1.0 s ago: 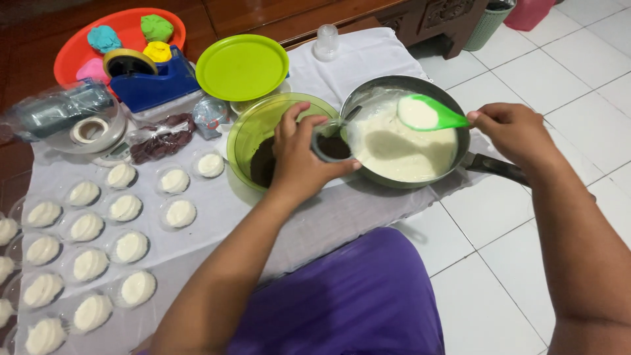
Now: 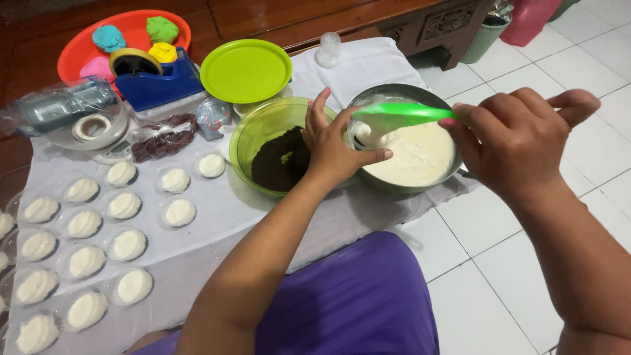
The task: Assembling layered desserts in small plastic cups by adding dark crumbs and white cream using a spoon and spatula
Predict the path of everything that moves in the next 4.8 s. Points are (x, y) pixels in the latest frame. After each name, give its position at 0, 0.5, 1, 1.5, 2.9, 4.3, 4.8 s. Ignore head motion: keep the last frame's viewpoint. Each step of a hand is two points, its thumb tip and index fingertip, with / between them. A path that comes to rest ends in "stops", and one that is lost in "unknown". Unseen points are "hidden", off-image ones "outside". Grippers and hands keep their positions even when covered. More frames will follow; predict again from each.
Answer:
small clear plastic cup: (367, 135) (370, 137) (372, 141) (379, 144) (330, 159) (216, 185) (220, 182)
green plastic spatula: (409, 114) (406, 115) (417, 108) (421, 106) (439, 122) (401, 143) (401, 143)
left hand: (390, 156)/(363, 112) (390, 151)/(356, 119) (391, 161)/(365, 123) (398, 160)/(368, 132) (351, 180)/(324, 139) (230, 193)/(197, 175) (236, 189)/(202, 173)
right hand: (450, 104)/(471, 113) (448, 105)/(464, 120) (454, 116)/(464, 122) (461, 121)/(462, 127) (460, 126)/(465, 131) (274, 167)/(274, 159) (284, 164)/(288, 155)

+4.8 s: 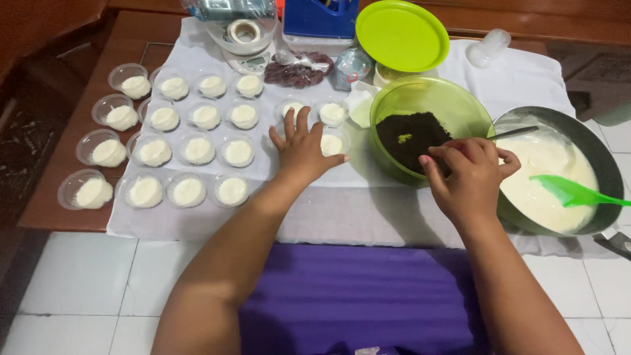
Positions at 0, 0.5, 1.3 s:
metal spoon: (501, 136) (501, 136) (445, 119)
left hand: (346, 158)/(320, 129) (372, 166)/(369, 129) (371, 173)/(386, 149)
right hand: (424, 157)/(432, 151) (503, 131)/(512, 114) (475, 112)/(473, 113)

